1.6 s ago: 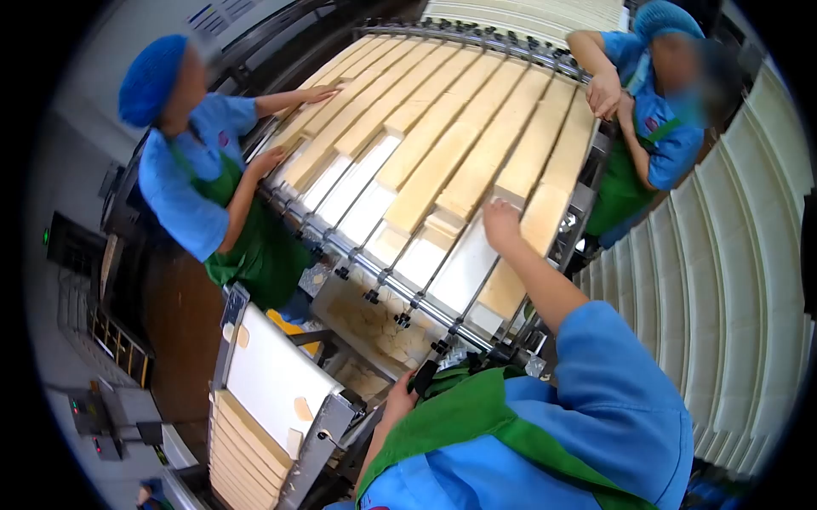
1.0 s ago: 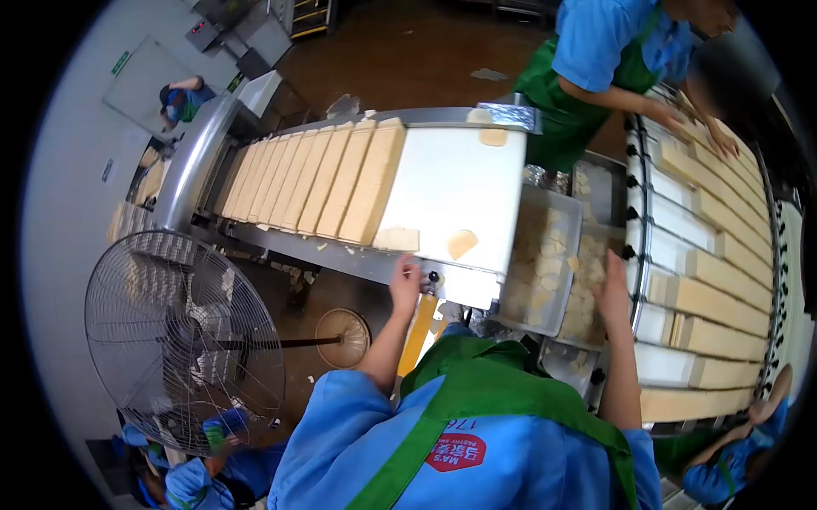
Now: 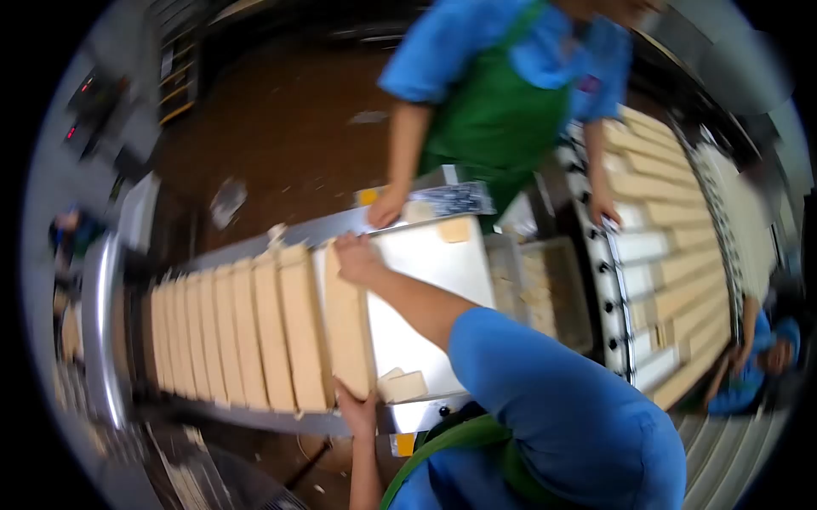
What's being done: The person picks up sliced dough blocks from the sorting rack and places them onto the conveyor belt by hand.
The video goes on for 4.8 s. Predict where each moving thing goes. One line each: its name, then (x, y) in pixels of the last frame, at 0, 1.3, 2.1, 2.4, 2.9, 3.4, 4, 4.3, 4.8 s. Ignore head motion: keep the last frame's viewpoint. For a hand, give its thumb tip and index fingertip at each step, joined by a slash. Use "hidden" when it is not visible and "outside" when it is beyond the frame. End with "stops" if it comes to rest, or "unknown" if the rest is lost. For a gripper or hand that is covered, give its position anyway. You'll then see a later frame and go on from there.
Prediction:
long sliced dough block: (349, 319) (638, 248) (664, 250) stops
long sliced dough block: (273, 331) (273, 331) (273, 331) (273, 331) (315, 336) (313, 323) (371, 321) (435, 346) (601, 366)
left hand: (373, 393)/(335, 377) (603, 242)/(612, 223) (562, 314)/(561, 286) (543, 382)/(540, 377) (346, 404)/(317, 408) (345, 383)/(307, 383) (383, 393)/(342, 374) (393, 388)/(358, 357) (536, 404)/(535, 367)
right hand: (341, 272)/(341, 248) (644, 239)/(652, 232) (614, 315)/(622, 296) (604, 314)/(616, 297) (603, 291)/(614, 283) (344, 298)/(331, 267) (383, 268)/(384, 240) (475, 338)/(494, 291) (620, 370)/(645, 330)

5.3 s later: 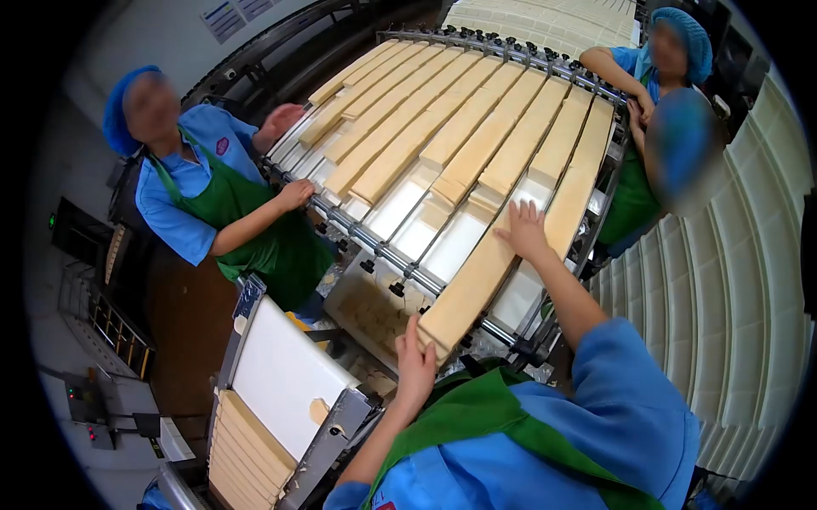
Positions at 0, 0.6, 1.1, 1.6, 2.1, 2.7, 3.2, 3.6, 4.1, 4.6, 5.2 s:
long sliced dough block: (471, 288) (513, 221) stops
long sliced dough block: (258, 431) (258, 431) (258, 431) (265, 414) (269, 412) (298, 382) (321, 348) (403, 301) (439, 257) (458, 235) (464, 223)
left hand: (431, 343)/(417, 315) (407, 330)/(389, 310) (325, 425)/(318, 423) (290, 448)/(279, 461) (293, 448)/(276, 458) (304, 442)/(275, 433) (307, 401)/(273, 385) (352, 357)/(326, 336) (396, 317)/(372, 290) (415, 303)/(394, 273) (371, 333)/(347, 313)
right hand: (495, 232)/(515, 201) (462, 255)/(473, 222) (406, 298)/(392, 278) (325, 355)/(309, 343) (234, 396)/(219, 388) (280, 357)/(271, 331) (342, 332)/(320, 289) (433, 248)/(450, 220) (475, 205)/(491, 194) (415, 284)/(432, 242) (504, 291)/(514, 245)

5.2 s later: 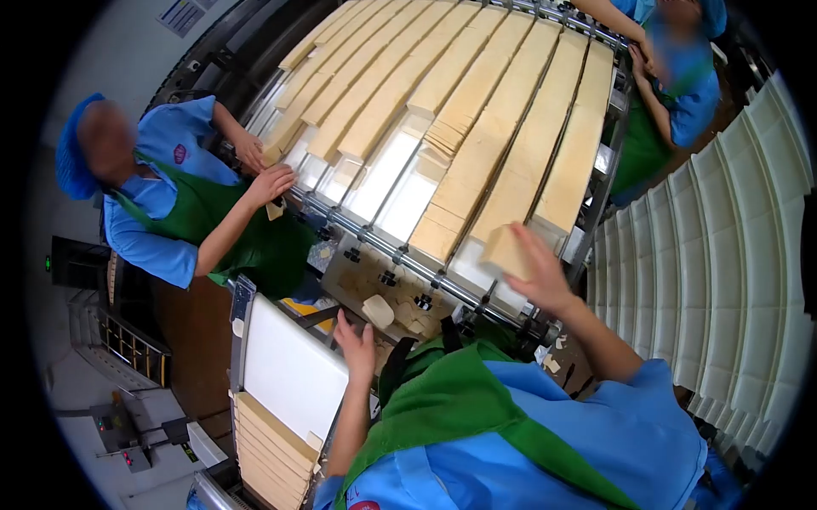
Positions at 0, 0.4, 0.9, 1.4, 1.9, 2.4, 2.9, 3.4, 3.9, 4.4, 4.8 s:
long sliced dough block: (277, 430) (277, 430) (277, 430) (277, 430) (277, 430) (277, 430) (289, 403) (301, 378) (302, 377) (319, 256) (361, 195)
left hand: (367, 328)/(338, 310) (394, 350)/(377, 330) (383, 418)/(392, 413) (413, 464)/(417, 462) (452, 460)/(454, 460) (327, 459)/(318, 467) (308, 442)/(300, 452) (316, 444)/(292, 439) (313, 424)/(287, 423) (299, 324)/(261, 314) (312, 256)/(294, 233)
right hand: (507, 278)/(516, 224) (536, 254)/(558, 215) (451, 331)/(443, 316) (489, 354)/(489, 345) (469, 345)/(471, 342) (293, 370)/(289, 361) (245, 395)/(227, 385) (259, 341)/(261, 338) (303, 366)/(272, 343) (342, 219)/(336, 172) (381, 138)/(408, 124)

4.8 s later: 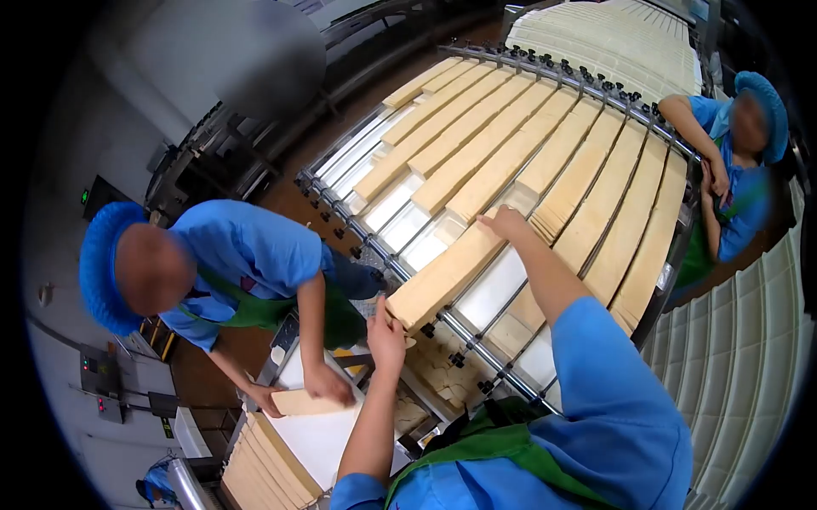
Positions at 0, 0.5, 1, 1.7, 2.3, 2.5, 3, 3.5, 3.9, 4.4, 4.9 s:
long sliced dough block: (447, 273) (479, 239) stops
long sliced dough block: (283, 456) (283, 456) (283, 456) (288, 443) (308, 426) (328, 427) (379, 379) (463, 312) (494, 282) (509, 270) (518, 258)
thin dough end slice: hidden (418, 312) (357, 460) stops
left hand: (394, 322)/(381, 297) (417, 322)/(398, 298) (344, 440)/(337, 435) (318, 476)/(303, 482) (329, 479)/(302, 467) (333, 467)/(302, 456) (361, 429)/(325, 408) (408, 367)/(396, 343) (448, 338)/(431, 307) (452, 342)/(432, 312) (449, 360)/(426, 333)
right hand: (477, 223)/(501, 213) (437, 290)/(446, 257) (442, 291)/(442, 260) (273, 425)/(258, 413) (292, 397)/(280, 378) (330, 408)/(328, 373) (413, 370)/(405, 322) (498, 252)/(524, 245) (530, 229)/(553, 208) (452, 325)/(471, 287) (472, 344)/(480, 303)

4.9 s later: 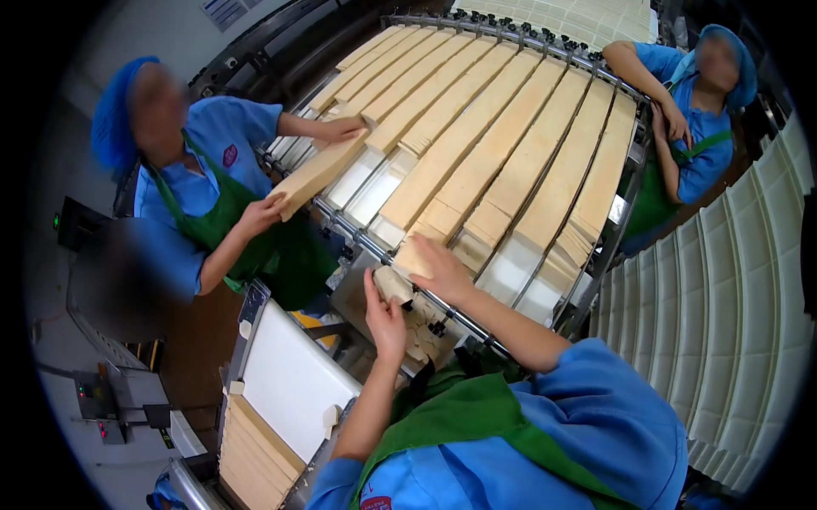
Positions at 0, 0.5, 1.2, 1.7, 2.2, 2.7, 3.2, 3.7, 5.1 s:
long sliced dough block: (268, 436) (268, 436) (268, 436) (276, 418) (276, 416) (292, 387) (324, 371) (468, 365) (550, 305)
left hand: (391, 300)/(363, 272) (392, 348)/(366, 331) (339, 420)/(334, 413) (299, 454)/(287, 464) (296, 449)/(283, 461) (312, 445)/(282, 436) (315, 423)/(282, 408) (412, 429)/(379, 402) (506, 380)/(482, 349)
right hand: (413, 282)/(416, 240) (518, 264)/(524, 228) (429, 236)/(433, 201) (305, 360)/(285, 343) (239, 401)/(228, 391) (265, 362)/(253, 340) (342, 366)/(320, 327) (525, 341)/(533, 287) (506, 378)/(520, 325)

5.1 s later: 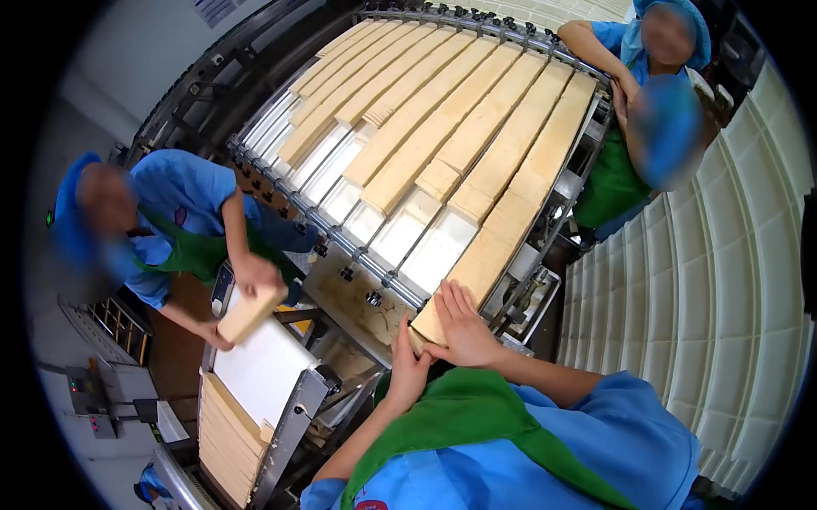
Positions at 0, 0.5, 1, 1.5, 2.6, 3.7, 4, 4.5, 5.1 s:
long sliced dough block: (475, 274) (487, 251) (487, 251) (491, 247) (484, 257) stops
small stack of dough slices: hidden (418, 308) (456, 219) (458, 219) hidden hidden hidden hidden hidden
left hand: (428, 349)/(404, 316) (396, 354)/(366, 316) (400, 338)/(390, 319) (435, 303)/(424, 290) (406, 444)/(408, 448) (398, 439)/(405, 440) (398, 445)/(404, 446) (389, 437)/(395, 439) (385, 439)/(392, 441)
right hand: (427, 346)/(440, 293) (421, 330)/(419, 276) (451, 234)/(462, 198) (509, 220)/(536, 203) (420, 276)/(410, 245) (370, 313)/(361, 303) stops

